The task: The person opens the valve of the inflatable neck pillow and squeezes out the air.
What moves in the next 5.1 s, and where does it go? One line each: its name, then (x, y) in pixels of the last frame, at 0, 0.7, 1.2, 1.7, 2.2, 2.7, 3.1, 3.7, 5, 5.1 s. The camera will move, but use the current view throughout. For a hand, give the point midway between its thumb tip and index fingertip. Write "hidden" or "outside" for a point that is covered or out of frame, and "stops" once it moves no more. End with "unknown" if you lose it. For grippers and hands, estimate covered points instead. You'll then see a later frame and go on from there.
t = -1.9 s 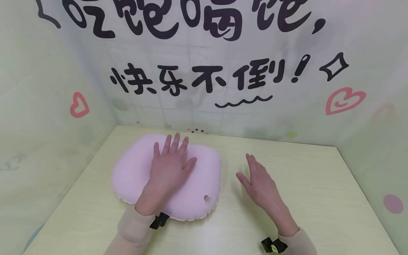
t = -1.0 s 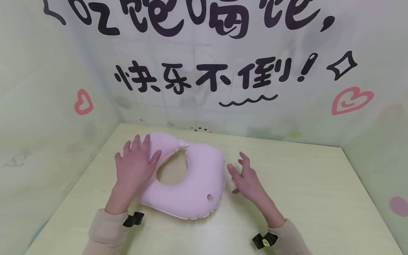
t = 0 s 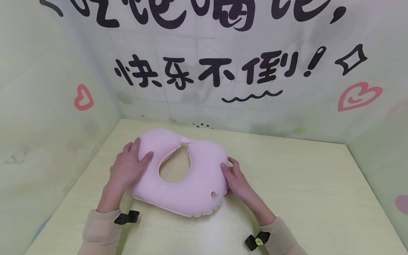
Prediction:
pink inflatable neck pillow: (176, 174) (184, 176) (196, 176) (210, 177) (225, 178) (230, 179) stops
left hand: (139, 145) (145, 148) (152, 152) (164, 157) (178, 158) (184, 159) (185, 153) (206, 155) stops
right hand: (219, 161) (225, 161) (238, 160) (251, 158) (266, 159) (276, 161) (288, 165) (278, 190) stops

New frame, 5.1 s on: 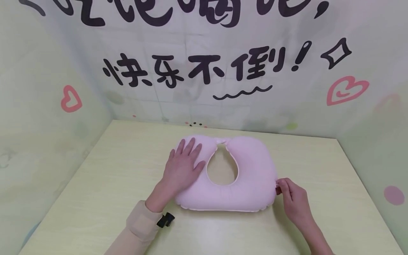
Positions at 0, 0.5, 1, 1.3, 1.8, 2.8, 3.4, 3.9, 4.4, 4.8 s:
left hand: (197, 153) (196, 153) (197, 153) (196, 152) (205, 147) (204, 148) (203, 148) (204, 148) (203, 149) (203, 152)
right hand: (271, 182) (273, 182) (278, 182) (278, 168) (240, 149) (230, 151) (230, 152) (231, 153) (236, 150) (232, 156)

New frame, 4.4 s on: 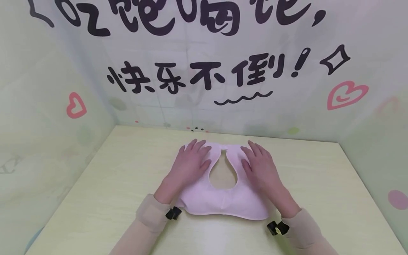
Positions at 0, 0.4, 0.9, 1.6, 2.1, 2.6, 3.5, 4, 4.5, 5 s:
left hand: (204, 153) (205, 157) (205, 158) (203, 154) (203, 161) (203, 163) (204, 164) (205, 165) (205, 171) (205, 172)
right hand: (237, 154) (233, 160) (232, 163) (234, 159) (232, 163) (231, 166) (230, 168) (227, 168) (230, 174) (230, 177)

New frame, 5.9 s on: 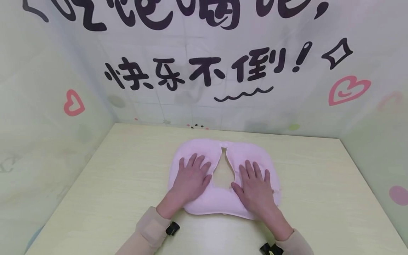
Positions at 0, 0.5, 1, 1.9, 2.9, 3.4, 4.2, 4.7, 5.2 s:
left hand: (205, 169) (205, 148) (210, 147) (210, 149) (207, 152) (209, 153) (208, 153) (208, 162) (207, 162)
right hand: (231, 175) (231, 150) (227, 148) (225, 151) (228, 150) (230, 153) (233, 153) (232, 160) (232, 162)

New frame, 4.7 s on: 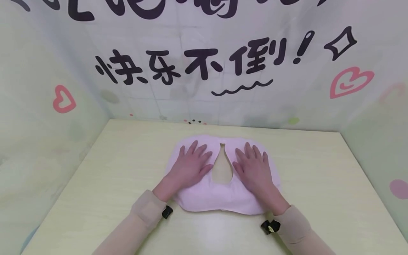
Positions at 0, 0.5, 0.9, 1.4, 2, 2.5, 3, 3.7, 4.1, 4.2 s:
left hand: (206, 159) (205, 159) (205, 159) (207, 143) (209, 148) (208, 147) (207, 144) (205, 149) stops
right hand: (231, 156) (231, 159) (232, 159) (227, 150) (222, 149) (222, 149) (224, 147) (224, 150) stops

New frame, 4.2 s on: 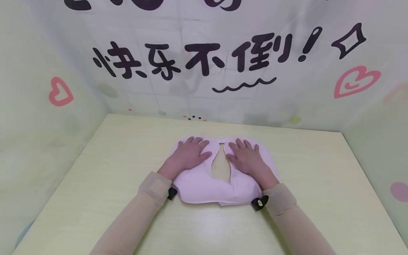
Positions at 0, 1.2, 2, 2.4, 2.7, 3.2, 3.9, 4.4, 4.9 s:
left hand: (204, 147) (203, 152) (206, 154) (205, 151) (204, 150) (205, 155) (204, 155) (203, 154) (202, 164)
right hand: (223, 149) (224, 153) (225, 155) (226, 153) (227, 151) (228, 158) (228, 161) (229, 160) (229, 166)

